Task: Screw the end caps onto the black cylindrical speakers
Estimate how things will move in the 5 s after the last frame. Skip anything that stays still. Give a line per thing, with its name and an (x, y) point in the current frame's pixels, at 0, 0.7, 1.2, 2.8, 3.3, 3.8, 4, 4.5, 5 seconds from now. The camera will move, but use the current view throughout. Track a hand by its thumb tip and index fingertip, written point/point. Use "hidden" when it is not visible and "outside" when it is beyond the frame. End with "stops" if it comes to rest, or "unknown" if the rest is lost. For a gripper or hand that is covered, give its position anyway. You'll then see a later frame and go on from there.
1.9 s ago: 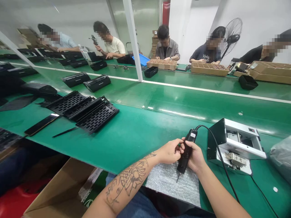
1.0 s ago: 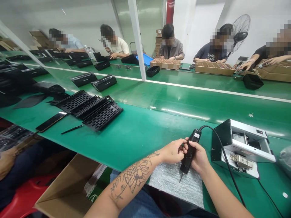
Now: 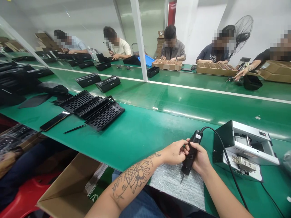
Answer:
left hand: (183, 157)/(190, 149) (183, 157)/(190, 150) (183, 157)/(190, 150) (145, 120)/(145, 113) (143, 119)/(139, 112) (142, 118)/(140, 115) (140, 118)/(139, 114) stops

